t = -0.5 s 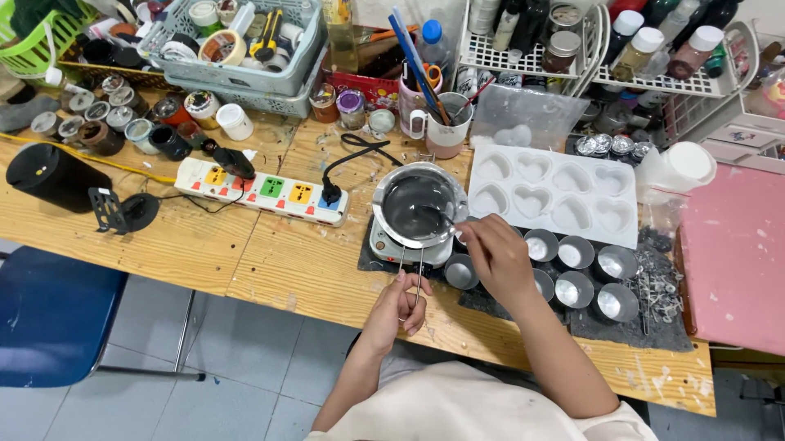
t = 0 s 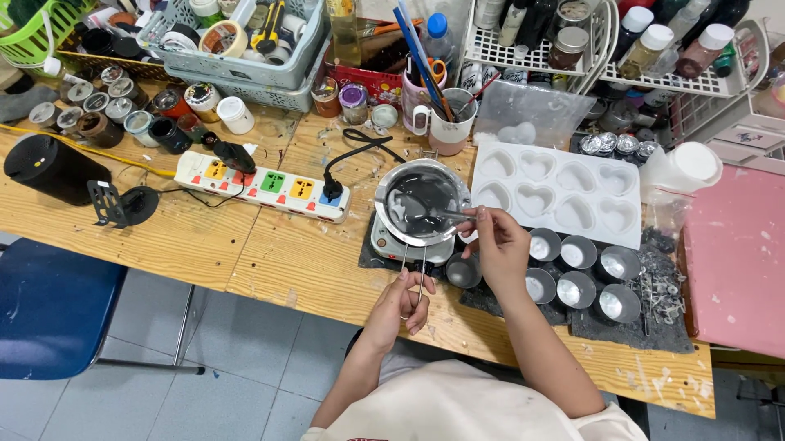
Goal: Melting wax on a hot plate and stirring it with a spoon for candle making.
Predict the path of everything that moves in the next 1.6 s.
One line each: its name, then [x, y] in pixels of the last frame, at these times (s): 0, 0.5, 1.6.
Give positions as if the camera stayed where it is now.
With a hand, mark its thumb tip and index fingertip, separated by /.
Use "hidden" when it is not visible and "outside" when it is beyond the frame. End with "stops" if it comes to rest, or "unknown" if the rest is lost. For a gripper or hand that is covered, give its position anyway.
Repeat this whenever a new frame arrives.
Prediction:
metal spoon: [451, 216] [455, 204] [430, 190]
left hand: [402, 270]/[430, 293] [402, 269]/[429, 292] [394, 258]/[416, 284]
right hand: [481, 211]/[466, 212] [471, 220]/[470, 212] [462, 217]/[441, 209]

